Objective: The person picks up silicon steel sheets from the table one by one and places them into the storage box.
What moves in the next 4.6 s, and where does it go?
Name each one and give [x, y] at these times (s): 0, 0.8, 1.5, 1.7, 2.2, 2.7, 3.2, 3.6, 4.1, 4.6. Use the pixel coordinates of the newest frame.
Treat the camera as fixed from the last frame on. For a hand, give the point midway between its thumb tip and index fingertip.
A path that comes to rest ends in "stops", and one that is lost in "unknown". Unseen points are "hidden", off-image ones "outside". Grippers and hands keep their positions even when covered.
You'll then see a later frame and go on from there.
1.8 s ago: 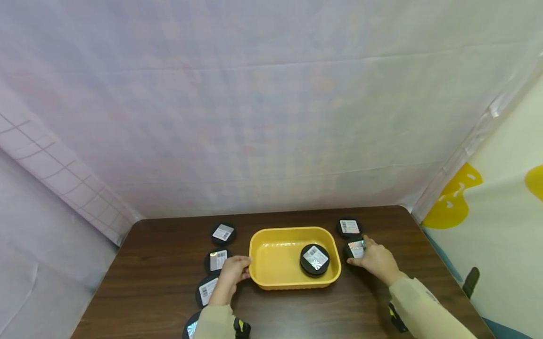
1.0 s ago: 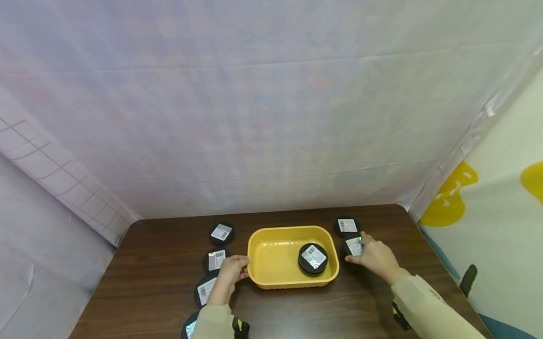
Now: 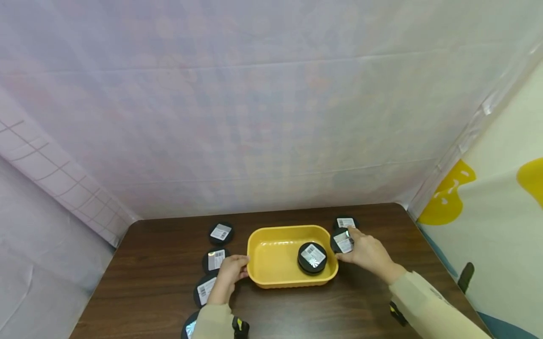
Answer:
black round disc with barcode label: [343, 242] [324, 243] [312, 249] stops
right hand: [340, 240] [321, 242] [308, 248] stops

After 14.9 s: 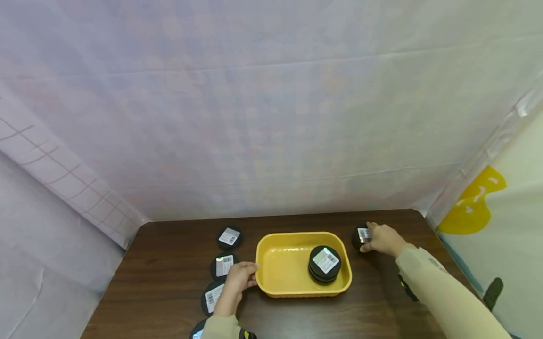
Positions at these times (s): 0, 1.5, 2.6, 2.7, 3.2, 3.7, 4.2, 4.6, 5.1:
black round disc with barcode label: [364, 235] [365, 239] [360, 239] [360, 239] [353, 239] [343, 242] [336, 244] [330, 246] [324, 251]
right hand: [361, 236] [361, 239] [356, 239] [355, 238] [349, 240] [338, 242] [332, 246] [326, 247] [320, 252]

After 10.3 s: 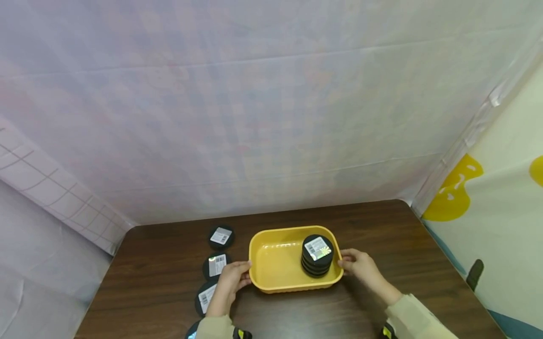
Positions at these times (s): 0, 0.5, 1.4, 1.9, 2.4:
left hand: [250, 263] [250, 263] [249, 266] [247, 270] [239, 280]

